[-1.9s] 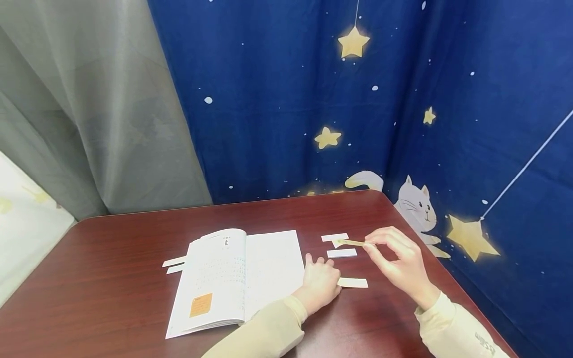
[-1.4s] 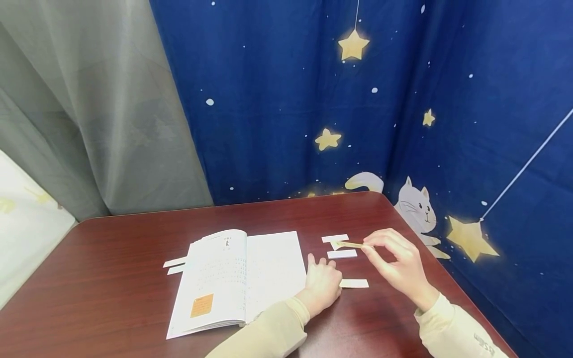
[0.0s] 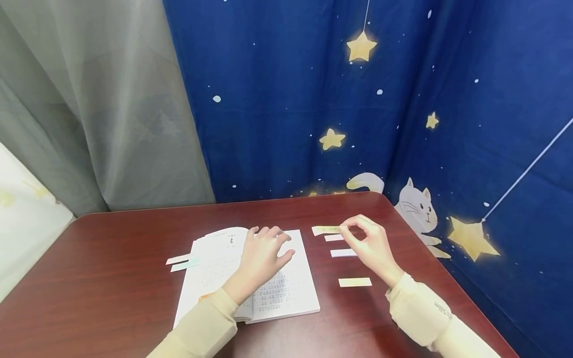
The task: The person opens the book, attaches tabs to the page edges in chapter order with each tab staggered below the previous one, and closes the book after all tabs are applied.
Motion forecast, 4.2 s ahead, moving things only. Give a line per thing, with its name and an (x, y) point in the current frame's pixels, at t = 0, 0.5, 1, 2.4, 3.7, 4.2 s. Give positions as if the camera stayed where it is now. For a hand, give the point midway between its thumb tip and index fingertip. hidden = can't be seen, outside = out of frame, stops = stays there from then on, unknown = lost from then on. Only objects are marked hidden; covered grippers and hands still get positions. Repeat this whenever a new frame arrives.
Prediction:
pale yellow sticky tab: (327, 230) (312, 237) (310, 244) (314, 255) stops
left hand: (286, 246) (291, 239) (291, 249) (294, 269) (298, 272) (299, 272)
right hand: (336, 230) (321, 234) (316, 240) (319, 250) stops

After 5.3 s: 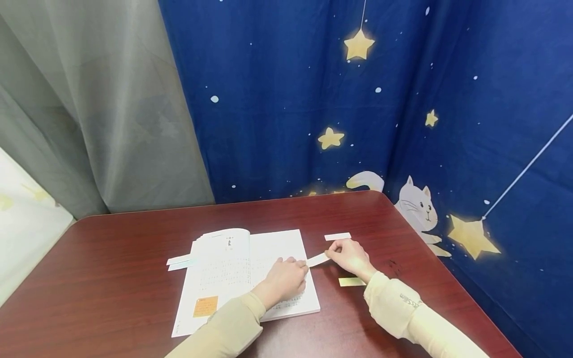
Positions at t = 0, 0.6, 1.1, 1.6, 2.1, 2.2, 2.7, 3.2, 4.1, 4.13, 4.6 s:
left hand: (299, 277) (299, 277) (298, 277) (299, 277) (298, 277) (299, 277) (297, 275) (259, 273) (206, 316) (206, 316) (195, 316)
right hand: (323, 255) (327, 256) (326, 255) (327, 255) (327, 255) (327, 255) (325, 249) (321, 242) (304, 264) (303, 267) (302, 295)

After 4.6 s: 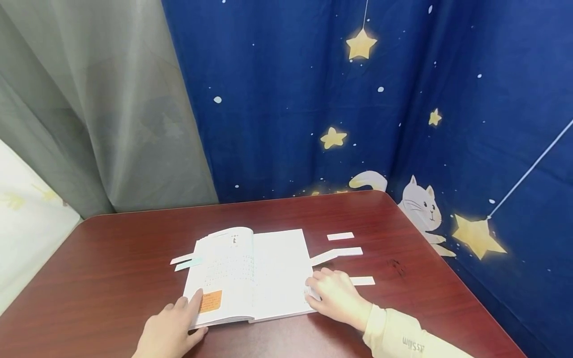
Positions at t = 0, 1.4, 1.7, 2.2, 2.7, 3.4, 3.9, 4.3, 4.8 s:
green-covered paperback book: (252, 276) (265, 272) (279, 269) (281, 266) (282, 267) (283, 271) stops
left hand: (198, 314) (226, 273) (253, 281) (265, 300) (266, 305) (263, 295) (261, 287) (262, 285) (264, 279)
right hand: (305, 294) (308, 295) (308, 290) (310, 278) (309, 284) (310, 287) (298, 279) (295, 280) (291, 273)

